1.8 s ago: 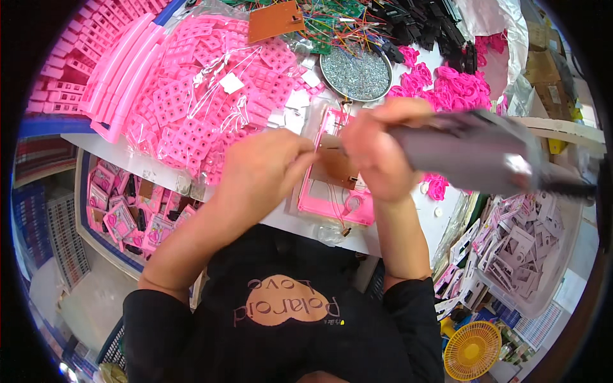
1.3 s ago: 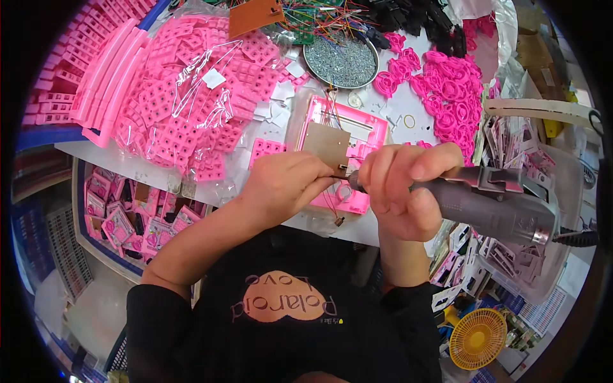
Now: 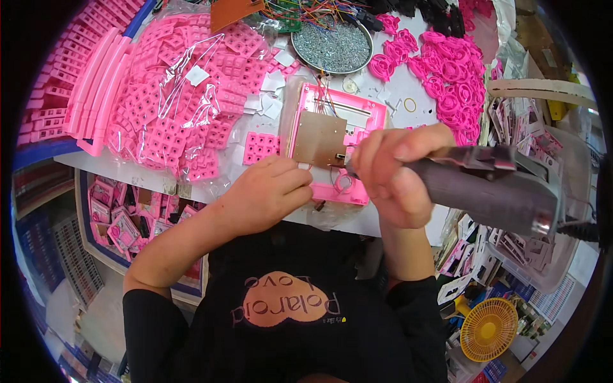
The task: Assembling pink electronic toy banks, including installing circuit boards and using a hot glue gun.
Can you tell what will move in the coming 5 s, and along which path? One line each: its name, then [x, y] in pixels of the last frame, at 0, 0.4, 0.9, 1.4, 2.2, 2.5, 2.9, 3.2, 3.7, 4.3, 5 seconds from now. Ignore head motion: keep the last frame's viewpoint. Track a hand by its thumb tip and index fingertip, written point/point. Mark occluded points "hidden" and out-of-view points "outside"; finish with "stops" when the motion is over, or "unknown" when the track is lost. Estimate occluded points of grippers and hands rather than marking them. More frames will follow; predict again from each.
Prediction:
gray electric screwdriver: [474, 190] [447, 177] [439, 179] [478, 153] [489, 4] [489, 4] [534, 92] [501, 124] [507, 149] [506, 197] [420, 166]
pink toy bank panel with brown circuit board: [335, 144] [331, 142] [315, 144] [315, 144] [330, 147] [329, 146] [330, 149] [330, 147] [329, 144] [329, 144] [321, 141]
small brown switch board with wires: [319, 206] [319, 206] [301, 222] [294, 214] [282, 198] hidden hidden hidden hidden hidden hidden
left hand: [294, 203]/[305, 193] [287, 200]/[293, 190] [292, 221]/[297, 212] [297, 217]/[315, 207] [282, 197]/[283, 190] [279, 192]/[281, 169] [283, 185]/[290, 162] [291, 176]/[293, 165] [338, 177]/[335, 168] [332, 181]/[329, 174] [291, 182]/[295, 162]
right hand: [400, 179]/[412, 148] [344, 160]/[359, 139] [328, 164]/[343, 146] [366, 133]/[391, 91] [328, 168]/[325, 130] [335, 169]/[334, 129] [526, 96]/[535, 67] [403, 148]/[384, 48] [390, 174]/[400, 57] [405, 205]/[454, 86] [307, 162]/[324, 128]

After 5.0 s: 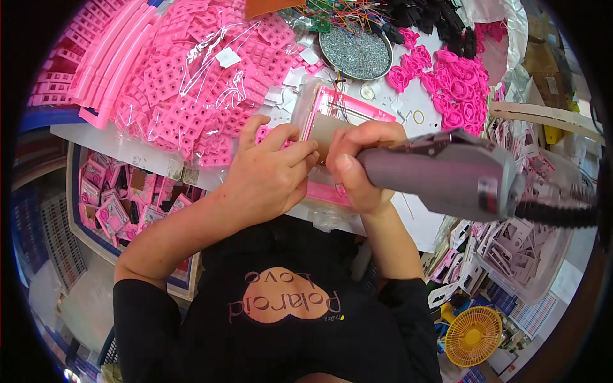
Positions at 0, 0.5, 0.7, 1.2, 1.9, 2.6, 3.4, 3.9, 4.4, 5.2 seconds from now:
gray electric screwdriver: [441, 174] [502, 149] [514, 89] stops
left hand: [303, 179]/[309, 159] [313, 204]/[315, 184] [337, 204]/[342, 193] [310, 180]/[313, 169] [313, 178]/[315, 165] [308, 169]/[309, 161] [313, 167]/[314, 162] [317, 165]/[324, 151] [315, 169]/[322, 160] [278, 187]/[285, 160]
right hand: [333, 160]/[354, 129] [412, 134]/[437, 78] [418, 124]/[466, 86] [326, 168]/[320, 153] [326, 169]/[331, 166] [332, 169]/[335, 167] [330, 181]/[334, 171] [324, 191]/[324, 179] [323, 190]/[321, 179] [329, 204]/[309, 175]

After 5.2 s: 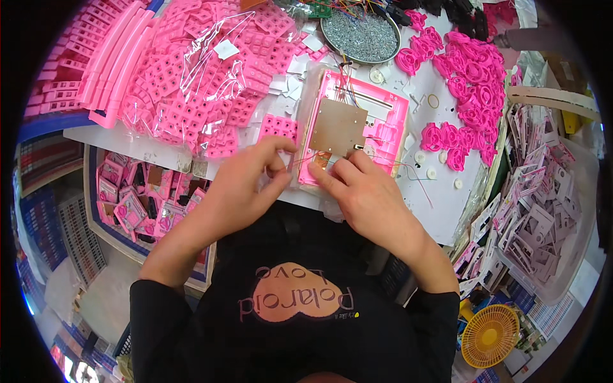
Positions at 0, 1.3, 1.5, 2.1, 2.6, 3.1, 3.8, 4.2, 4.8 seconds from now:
red wire with small LED: hidden [362, 171] [352, 165] [344, 176] [344, 176] [345, 176] [350, 182] [352, 184] [347, 177]
left hand: [287, 176]/[292, 149] [341, 183]/[356, 151] [306, 188]/[323, 157] [327, 206]/[345, 187] [334, 198]/[346, 190] [336, 198]/[346, 189] [334, 202]/[364, 194] [335, 206]/[365, 196] [343, 91]/[332, 77]
right hand: [342, 194]/[319, 163] [373, 172]/[375, 160] [382, 174]/[381, 164] [371, 212]/[370, 202] [374, 215]/[372, 206] [373, 200]/[374, 192] [363, 200]/[372, 196] [379, 198]/[377, 188] [360, 98]/[371, 98]

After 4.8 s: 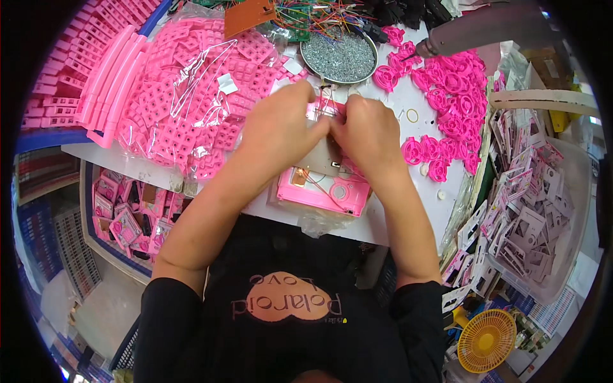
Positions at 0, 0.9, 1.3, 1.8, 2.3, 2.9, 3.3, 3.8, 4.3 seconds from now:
bunch of thin colored wires with small switch: [327, 103] [342, 122] [320, 133] [349, 109] [354, 106] [344, 146] [348, 153] [354, 143] [355, 135]
left hand: [321, 112]/[311, 98] [315, 95]/[305, 86] [329, 99]/[326, 88] [338, 117]/[341, 106] [340, 116]/[348, 102] [340, 125]/[339, 118] [334, 142]/[338, 134] [340, 129]/[339, 122] [341, 125]/[339, 116]
right hand: [339, 116]/[350, 116] [369, 114]/[382, 97] [299, 182]/[290, 171] [355, 120]/[357, 100] [356, 110]/[360, 104] [349, 171]/[350, 166] [345, 169]/[350, 168] [365, 146]/[369, 143] [356, 140]/[359, 134]

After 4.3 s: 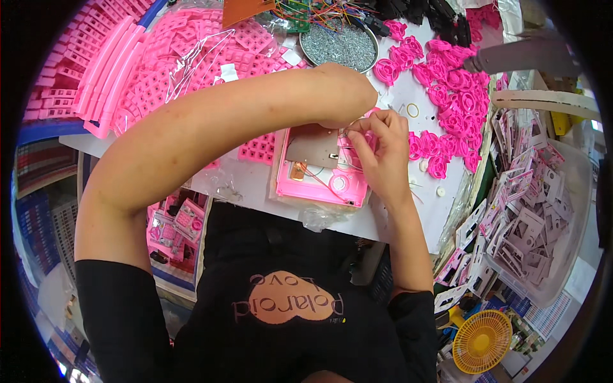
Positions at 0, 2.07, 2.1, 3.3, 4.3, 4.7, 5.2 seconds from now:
bunch of thin colored wires with small switch: [352, 127] [318, 116] [318, 116] [327, 118] [342, 120] [334, 118] [341, 126]
left hand: [338, 117]/[337, 108] [291, 130]/[306, 120] [292, 131]/[307, 121] [307, 147]/[312, 130] [317, 139]/[336, 120] [321, 138]/[338, 119] [324, 134]/[334, 118]
right hand: [354, 133]/[357, 127] [350, 117]/[352, 115] [350, 116]/[353, 115] [349, 127]/[350, 128] [348, 130]/[351, 127] [345, 153]/[344, 135] [353, 165]/[347, 137]

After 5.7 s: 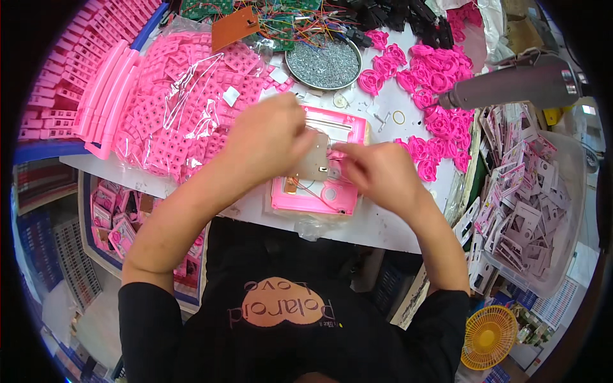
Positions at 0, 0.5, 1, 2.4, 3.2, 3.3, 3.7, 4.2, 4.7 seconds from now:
bunch of thin colored wires with small switch: [314, 130] [319, 120] [325, 130] [309, 135] [318, 140] [317, 143] [315, 132] stops
black plastic slot piece: hidden hidden hidden hidden [317, 160] [315, 162] [312, 163] [307, 163] [304, 162]
left hand: [305, 129]/[295, 125] [322, 126]/[315, 114] [318, 137]/[313, 130] [304, 144]/[305, 135] [297, 148]/[297, 141] [297, 151]/[298, 143] [295, 153]/[294, 146] stops
right hand: [350, 161]/[339, 146] [330, 119]/[325, 119] [334, 130]/[332, 129] [439, 63]/[448, 54] [335, 178]/[332, 140] [333, 179]/[327, 142] [325, 177]/[316, 144] stops

